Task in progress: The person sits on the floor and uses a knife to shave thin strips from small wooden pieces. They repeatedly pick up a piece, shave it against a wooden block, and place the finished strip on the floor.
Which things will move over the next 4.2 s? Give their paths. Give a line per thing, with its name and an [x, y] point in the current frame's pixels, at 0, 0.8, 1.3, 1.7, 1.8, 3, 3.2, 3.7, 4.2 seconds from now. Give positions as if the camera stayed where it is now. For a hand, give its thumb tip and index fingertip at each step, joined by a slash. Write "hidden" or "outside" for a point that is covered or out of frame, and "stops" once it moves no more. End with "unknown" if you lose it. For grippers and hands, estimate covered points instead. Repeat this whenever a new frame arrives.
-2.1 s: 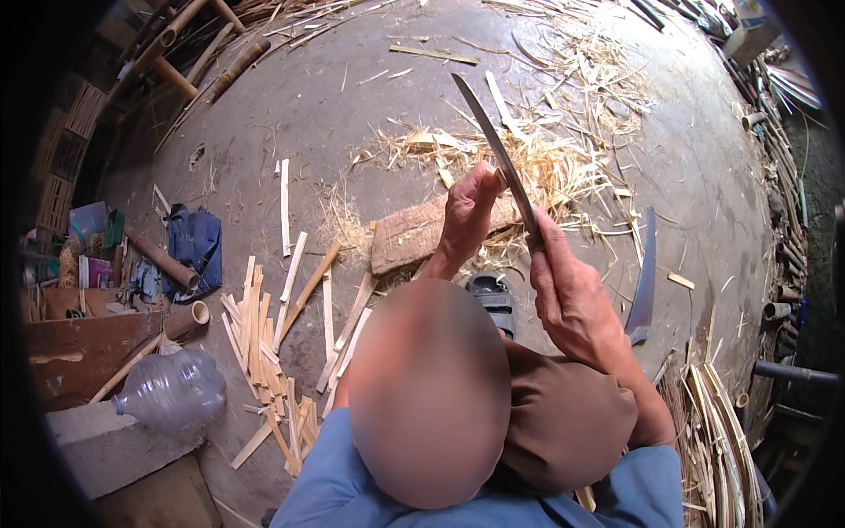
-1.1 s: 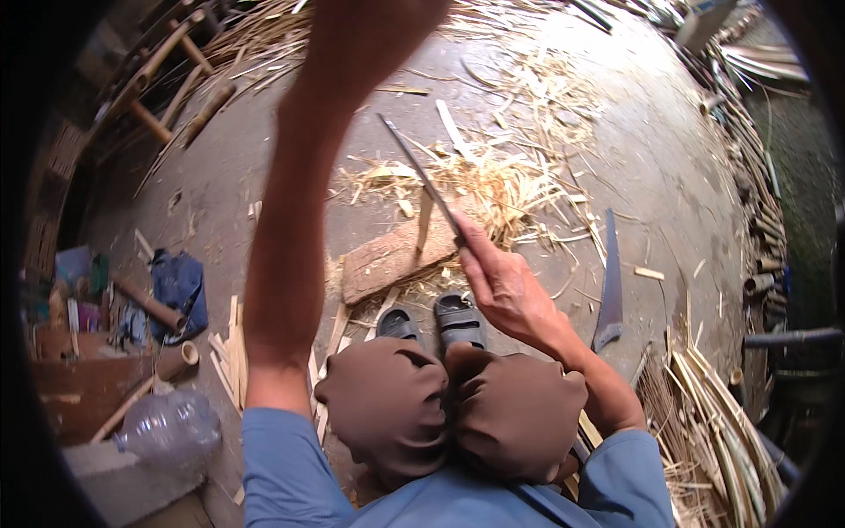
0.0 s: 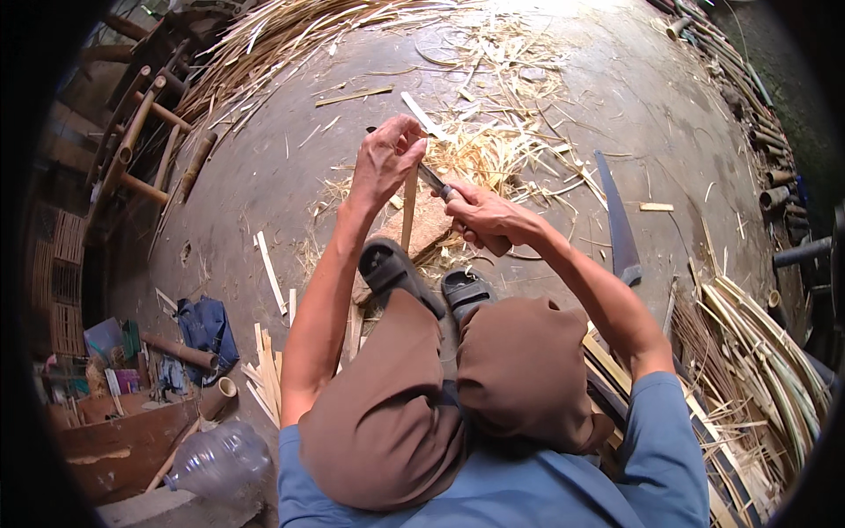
large knife with wooden handle: [434, 182] [441, 160] [440, 189] [433, 201] [426, 203] [413, 206] [408, 202] [415, 198] [417, 206]
flat pale bamboo strip: [409, 201] [427, 177] [427, 176] [426, 184] [418, 175] [408, 185] [403, 176] stops
left hand: [425, 140]/[416, 136] [440, 138]/[428, 137] [442, 139]/[432, 142] [436, 144]/[424, 142] [404, 145]/[395, 144] [381, 176]/[377, 199] [380, 167]/[374, 188] stops
right hand: [446, 206]/[440, 206] [449, 188]/[457, 205] [447, 206]/[459, 200] [443, 207]/[453, 228] [431, 220]/[442, 225] [420, 225]/[424, 226] [423, 223]/[433, 235] [422, 229]/[433, 234] [427, 236]/[438, 234]

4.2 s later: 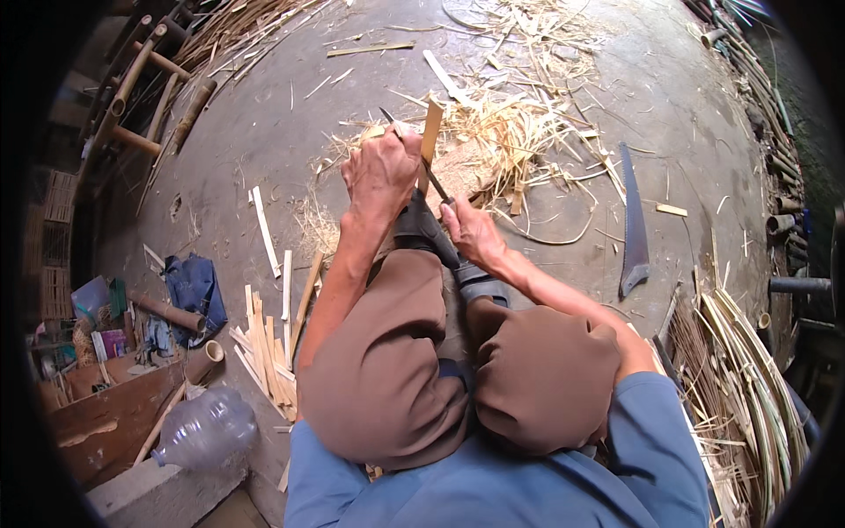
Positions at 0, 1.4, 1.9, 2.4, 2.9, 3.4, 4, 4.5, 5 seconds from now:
large knife with wooden handle: [430, 176] [462, 204] [448, 185] [433, 200] [441, 185] [456, 232] [434, 191] [425, 172] [431, 192]
flat pale bamboo strip: [428, 145] [404, 153] [445, 157] [421, 164] [422, 159] [394, 152] [411, 136] [416, 150] [414, 169]
left hand: [403, 127]/[389, 152] [397, 88]/[394, 104] [457, 118]/[431, 117] [445, 133]/[435, 130] [441, 110]/[432, 115] [357, 106]/[354, 113] [429, 128]/[409, 121] [416, 123]/[394, 104] [409, 142]/[395, 126]
right hand: [439, 210]/[450, 209] [500, 263]/[507, 273] [453, 210]/[460, 207] [444, 231]/[453, 226] [458, 215]/[463, 207] [468, 261]/[479, 259] [437, 200]/[446, 203] [437, 195]/[445, 204] [441, 205]/[445, 214]

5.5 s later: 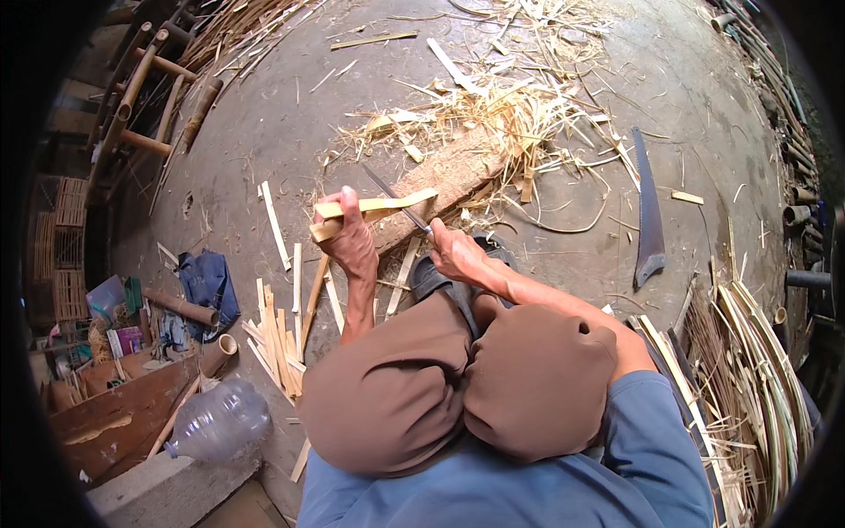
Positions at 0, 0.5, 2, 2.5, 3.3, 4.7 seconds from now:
large knife with wooden handle: [409, 214] [402, 211] [479, 190] [471, 197] [460, 208] [397, 249]
flat pale bamboo strip: [372, 211] [378, 196] [399, 152] [359, 215] [360, 216] [377, 222]
thin yellowish bamboo strip: hidden hidden [429, 147] [474, 123] stops
left hand: [347, 190]/[348, 200] [370, 162]/[368, 180] [382, 88]/[374, 100] [298, 221]/[320, 224] [297, 226]/[326, 222] [325, 229]/[335, 231]
right hand: [433, 249]/[438, 236] [432, 240]/[433, 223] [487, 198]/[485, 193] [448, 250]/[456, 245] [482, 238]/[490, 243] [442, 255]/[455, 259]

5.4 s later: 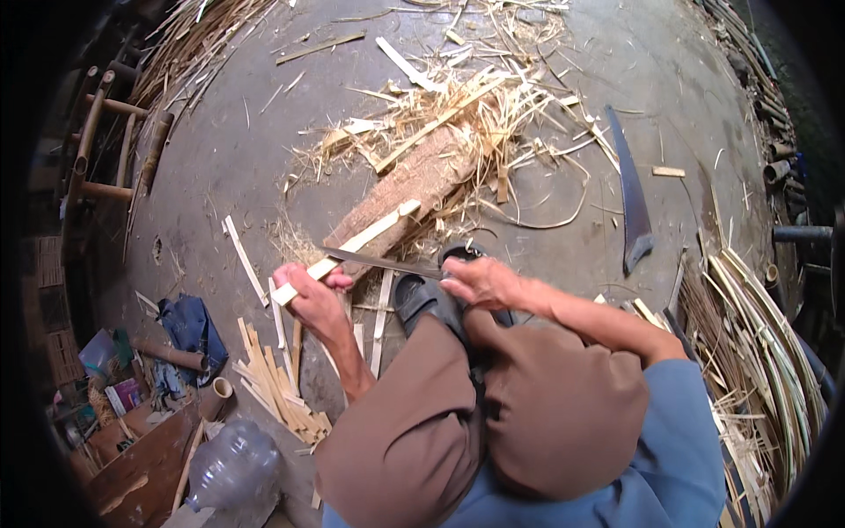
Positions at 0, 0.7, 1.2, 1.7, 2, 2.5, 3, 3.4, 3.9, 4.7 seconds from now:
large knife with wooden handle: [393, 265] [398, 266] [454, 221] [458, 230] [458, 230] [458, 230] [458, 230] [458, 230] [458, 230] [443, 225]
flat pale bamboo strip: [349, 248] [349, 255] [352, 252] [345, 282] [349, 283] hidden hidden hidden hidden hidden
thin yellowish bamboo strip: [440, 121] [440, 121] [440, 121] [440, 121] [440, 121] [440, 121] [440, 121] [454, 124] [392, 179] [340, 217]
left hand: [293, 268]/[302, 266] [293, 278]/[301, 275] [295, 267]/[309, 262] [260, 272]/[281, 259] [271, 267]/[300, 264] [218, 345]/[220, 344] [328, 407]/[317, 403] [341, 312]/[340, 304] [409, 229]/[419, 213] [297, 256]/[306, 238]
right hand: [447, 285]/[456, 276] [457, 268]/[468, 269] [485, 246]/[495, 245] [433, 279]/[439, 271] [417, 287]/[446, 307] [458, 213]/[454, 223] [437, 154]/[430, 150] [442, 134]/[436, 126] [386, 145]/[383, 148] [441, 225]/[445, 218]

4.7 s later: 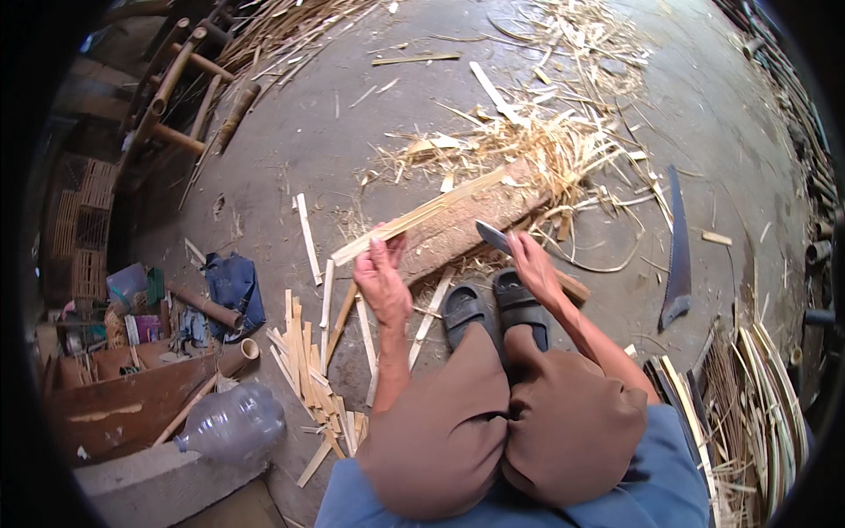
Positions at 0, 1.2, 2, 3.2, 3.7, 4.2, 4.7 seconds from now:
large knife with wooden handle: [508, 246] [471, 260] [430, 282] [479, 227] [439, 273] [500, 225] [491, 168]
thin yellowish bamboo strip: [420, 215] [411, 240] [401, 258] [438, 249] [430, 253] [436, 275] [425, 297]
left hand: [372, 240]/[383, 227] [380, 243]/[384, 241] [363, 263]/[389, 279] [443, 293]/[433, 264] [436, 294]/[436, 275] [440, 305]/[436, 291] [434, 336]/[427, 324]
right hand: [505, 246]/[509, 241] [496, 291]/[501, 291] [465, 317]/[466, 310] [519, 239]/[519, 237] [503, 262]/[503, 257] [539, 243]/[534, 240] [509, 223]/[509, 217]

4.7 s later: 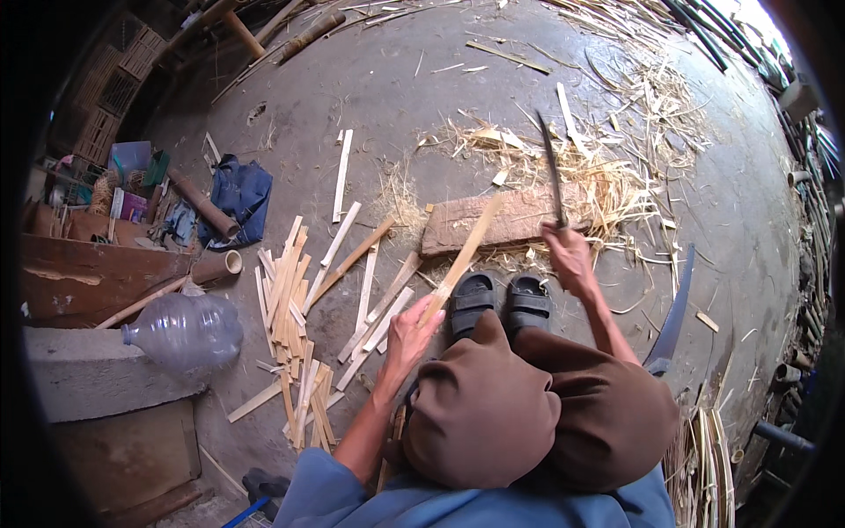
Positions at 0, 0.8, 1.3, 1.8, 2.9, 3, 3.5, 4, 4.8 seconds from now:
large knife with wooden handle: [553, 178] [548, 199] [532, 226] [533, 211] [479, 235] [489, 245] [506, 242] [521, 240] [509, 174]
thin yellowish bamboo strip: [456, 271] [309, 419] [308, 424] hidden hidden hidden hidden hidden hidden
thick pale bamboo slat: [379, 306] [379, 306] [385, 310] [353, 257] [462, 218] [463, 219] [453, 204] [444, 200] [500, 190]
left hand: [442, 313]/[437, 300] [319, 413]/[317, 418] [356, 359]/[352, 360] [307, 270]/[310, 264] [427, 199]/[429, 202] [432, 200]/[432, 204] [415, 173]/[417, 200] [377, 167]/[390, 195] [529, 151]/[530, 152]
right hand: [546, 234]/[545, 229] [532, 250]/[537, 261] [527, 273]/[531, 278] [529, 266]/[534, 253] [498, 270]/[497, 282] [508, 273]/[508, 283] [515, 274]/[517, 282] [532, 275]/[531, 287] [499, 213]/[522, 203]

